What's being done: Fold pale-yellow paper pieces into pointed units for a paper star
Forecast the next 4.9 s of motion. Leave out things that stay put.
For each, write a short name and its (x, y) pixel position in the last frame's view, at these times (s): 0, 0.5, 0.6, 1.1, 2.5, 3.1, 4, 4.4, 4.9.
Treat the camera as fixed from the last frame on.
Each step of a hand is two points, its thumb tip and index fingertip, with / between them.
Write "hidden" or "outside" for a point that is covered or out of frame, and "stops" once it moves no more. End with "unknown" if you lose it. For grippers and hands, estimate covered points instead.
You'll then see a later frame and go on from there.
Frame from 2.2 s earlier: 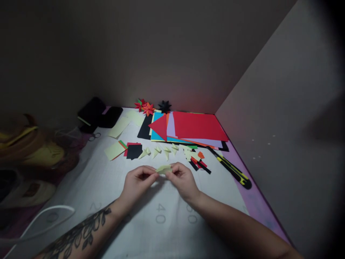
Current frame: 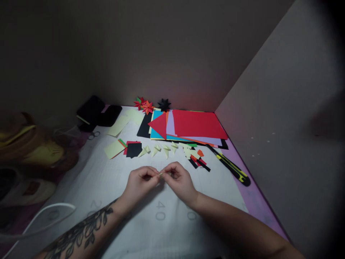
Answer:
pale-yellow folded paper piece: (161, 174) (161, 174) (161, 174) (164, 174) (165, 172) (165, 172) (164, 175) (166, 173) (163, 165)
left hand: (160, 176)/(158, 180) (159, 176)/(158, 181) (159, 177)/(159, 181) (161, 176)/(158, 177) (157, 174)/(158, 174) (158, 173)/(159, 176) (157, 175)/(156, 181) (158, 175)/(158, 181) (153, 166)/(153, 168)
right hand: (163, 174)/(165, 173) (162, 174)/(165, 172) (163, 174)/(166, 172) (168, 168)/(174, 167) (168, 165)/(175, 165) (165, 169)/(168, 167) (164, 173)/(164, 171) (162, 174)/(163, 169) (169, 168)/(170, 162)

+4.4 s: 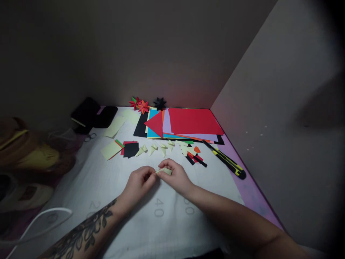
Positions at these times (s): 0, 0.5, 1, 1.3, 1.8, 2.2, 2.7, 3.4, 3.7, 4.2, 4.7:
pale-yellow folded paper piece: (163, 171) (160, 164) (158, 171) (159, 170) (159, 169) (155, 167) (157, 173) stops
left hand: (156, 174)/(156, 179) (150, 165)/(150, 167) (156, 169)/(158, 173) (157, 170)/(160, 172) (155, 172)/(153, 166) (151, 171)/(149, 168) (152, 182)/(158, 180) (152, 189)/(159, 188) (154, 188)/(161, 187) stops
right hand: (160, 172)/(160, 168) (166, 166)/(167, 161) (167, 169)/(163, 170) (169, 168)/(164, 167) (166, 168)/(164, 161) (161, 174)/(156, 174) (164, 174)/(160, 179) (162, 170)/(161, 173) stops

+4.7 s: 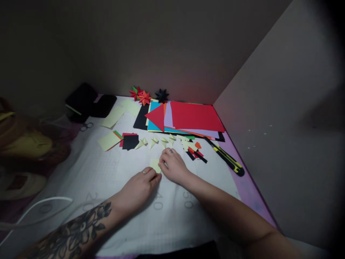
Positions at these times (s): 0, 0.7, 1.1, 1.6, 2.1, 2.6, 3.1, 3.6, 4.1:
left hand: (156, 181)/(161, 179) (155, 181)/(159, 181) (155, 181)/(158, 182) (154, 182)/(160, 180) (155, 192)/(159, 189) stops
right hand: (161, 162)/(160, 164) (162, 162)/(161, 164) (161, 162)/(160, 164) (161, 163)/(160, 164) (166, 156)/(166, 155) (170, 173)/(159, 170) (168, 174)/(159, 173) (175, 165)/(165, 158) (170, 174)/(158, 172)

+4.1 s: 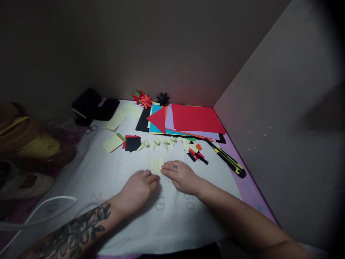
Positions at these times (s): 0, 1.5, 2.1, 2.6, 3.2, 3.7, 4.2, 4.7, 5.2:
right hand: (171, 175)/(160, 173) (167, 176)/(158, 176) (166, 178)/(157, 178) (166, 178)/(158, 178) (166, 179)/(157, 178) (167, 179)/(157, 178) (166, 179)/(158, 178) (167, 181)/(160, 181) (166, 181)/(158, 178)

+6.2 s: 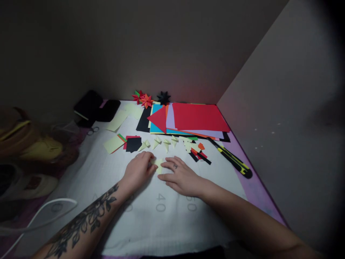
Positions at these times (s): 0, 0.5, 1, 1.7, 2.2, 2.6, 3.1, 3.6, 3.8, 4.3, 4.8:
pale-yellow folded paper piece: (159, 166) (158, 167) (160, 166) (160, 165) (162, 166) (161, 166) (160, 169) (165, 172) stops
left hand: (154, 166)/(153, 160) (152, 162)/(150, 159) (153, 165)/(158, 162) (155, 164)/(153, 164) (158, 165)/(157, 161) (162, 168)/(160, 175) (163, 170)/(161, 169) (159, 174)/(165, 175) (158, 175)/(166, 176) (159, 179)/(167, 180) (160, 174)/(161, 175)
right hand: (166, 182)/(159, 178) (166, 183)/(158, 177) (170, 175)/(164, 173) (173, 170)/(171, 172) (170, 165)/(170, 166) (166, 169)/(165, 163) (166, 167)/(167, 166) (166, 170)/(167, 168) stops

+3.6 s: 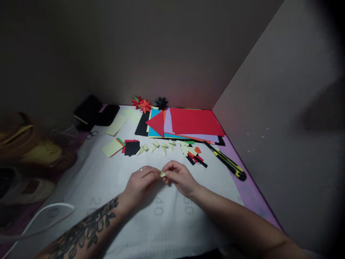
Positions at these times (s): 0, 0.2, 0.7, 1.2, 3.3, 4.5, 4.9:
pale-yellow folded paper piece: (163, 175) (163, 175) (163, 175) (162, 174) (155, 180) (156, 178) (155, 174)
right hand: (164, 173)/(165, 172) (164, 172)/(165, 172) (163, 172)/(164, 170) (164, 174)/(164, 172) (166, 177)/(160, 177) (163, 180)/(164, 181) (163, 177)/(164, 177)

